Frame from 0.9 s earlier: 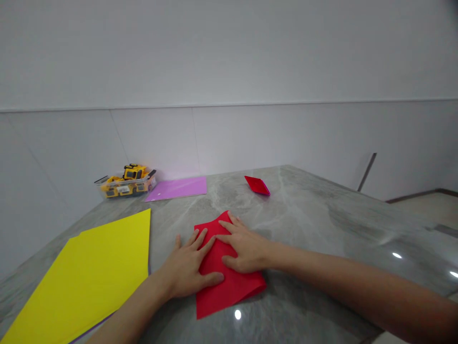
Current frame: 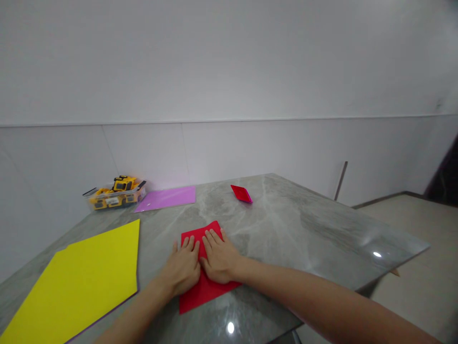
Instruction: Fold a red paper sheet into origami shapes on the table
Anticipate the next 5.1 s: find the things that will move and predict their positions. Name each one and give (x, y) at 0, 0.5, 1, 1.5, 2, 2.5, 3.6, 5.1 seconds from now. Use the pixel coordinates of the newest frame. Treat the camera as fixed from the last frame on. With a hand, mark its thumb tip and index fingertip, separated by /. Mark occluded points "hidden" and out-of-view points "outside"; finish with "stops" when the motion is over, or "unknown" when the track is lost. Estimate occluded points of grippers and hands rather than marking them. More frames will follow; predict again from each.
left hand: (200, 263)/(199, 243) (208, 260)/(201, 243) stops
right hand: (200, 259)/(202, 239) (205, 244)/(211, 227) (204, 232)/(211, 216) (224, 258)/(225, 235) (229, 259)/(231, 237) (221, 233)/(226, 217) (216, 220)/(219, 210) (220, 240)/(222, 222)

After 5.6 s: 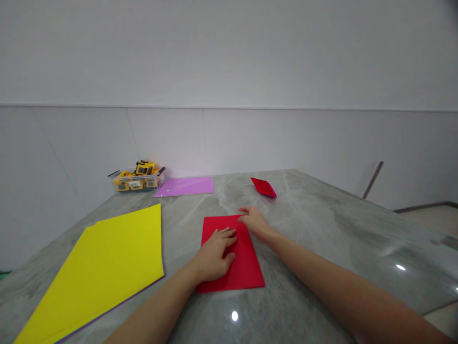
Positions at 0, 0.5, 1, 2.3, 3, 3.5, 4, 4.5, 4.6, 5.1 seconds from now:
folded red paper sheet: (227, 249) (225, 247) (223, 249) (220, 249) (217, 242) (216, 233) (214, 231) (208, 225) (204, 223) (199, 221)
left hand: (233, 256)/(241, 237) (224, 244)/(231, 225) (211, 224)/(214, 221) (208, 224)/(209, 222) (204, 219)/(206, 218) (204, 218)/(208, 219) (199, 215)/(202, 216) (190, 213)/(192, 212) (188, 212)/(189, 211) (182, 211)/(183, 211)
right hand: (240, 218)/(237, 210) (239, 214)/(237, 214) (239, 208)/(242, 214) (235, 217)/(244, 230) (233, 218)/(238, 235) (235, 216)/(243, 236) (232, 219)/(242, 240) (230, 223)/(241, 250) (230, 224)/(241, 250) (229, 229)/(240, 254)

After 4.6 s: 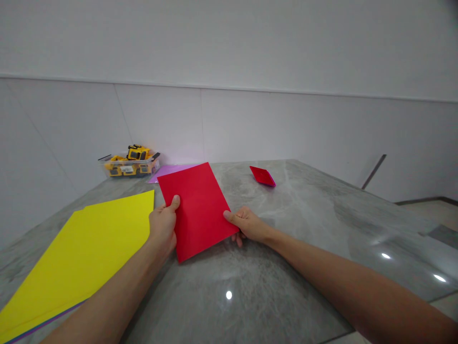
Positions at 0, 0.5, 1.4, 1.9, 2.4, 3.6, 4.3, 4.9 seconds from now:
folded red paper sheet: (197, 209) (192, 207) (200, 189) (206, 191) (205, 192) (212, 194) stops
left hand: (180, 198)/(181, 197) (174, 196)/(176, 197) (219, 218)/(212, 245) (220, 223)/(210, 239) (223, 222)/(210, 242) (222, 224)/(220, 247) (221, 219)/(221, 243) (225, 223)/(218, 246)
right hand: (224, 211)/(235, 238) (223, 216)/(234, 242) (215, 229)/(228, 260) (218, 232)/(236, 261) (219, 236)/(237, 257) (223, 222)/(232, 247) (223, 220)/(223, 245) (221, 225)/(232, 248)

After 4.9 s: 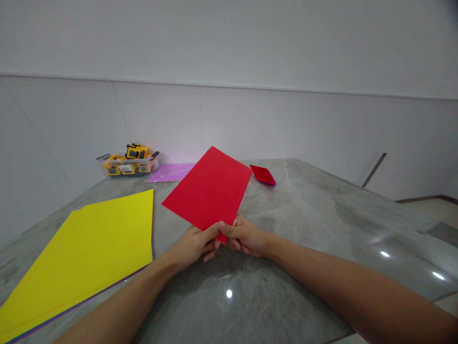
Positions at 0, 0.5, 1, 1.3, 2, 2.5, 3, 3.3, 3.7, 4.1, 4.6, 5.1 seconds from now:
folded red paper sheet: (212, 189) (213, 190) (220, 188) (220, 191) (222, 190) (222, 189) (223, 188) (222, 188) (223, 188) (220, 188) (215, 193) (217, 189)
left hand: (225, 223)/(218, 245) (227, 222)/(224, 242) (227, 227)/(224, 242) (227, 228)/(223, 244) (220, 238)/(217, 247) (217, 242)/(214, 249) (217, 239)/(215, 249) (218, 237)/(216, 247) (218, 238)/(218, 245) (223, 235)/(224, 245) (228, 231)/(219, 251) (224, 224)/(217, 245)
right hand: (221, 225)/(232, 248) (224, 211)/(237, 235) (223, 214)/(226, 239) (222, 216)/(226, 239) (224, 213)/(234, 237) (226, 211)/(236, 237) (225, 210)/(234, 238) (224, 211)/(234, 238) (224, 211)/(232, 240) (223, 213)/(232, 241) (226, 211)/(238, 236) (232, 198)/(242, 222)

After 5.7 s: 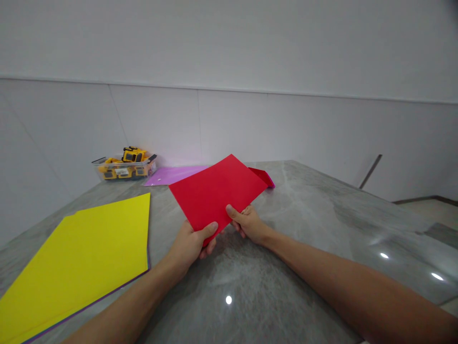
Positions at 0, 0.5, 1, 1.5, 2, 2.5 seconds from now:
left hand: (219, 222)/(211, 245) (219, 221)/(212, 241) (219, 221)/(215, 240) (219, 221)/(211, 243) (218, 221)/(216, 237) (219, 222)/(218, 236)

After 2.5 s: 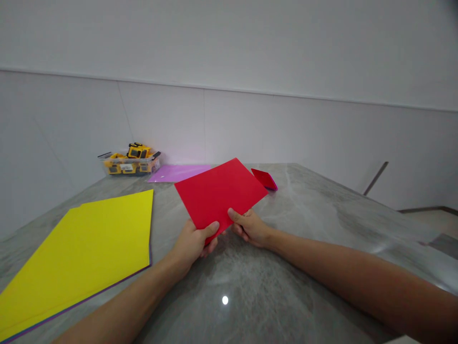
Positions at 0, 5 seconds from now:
folded red paper sheet: (220, 195) (219, 233)

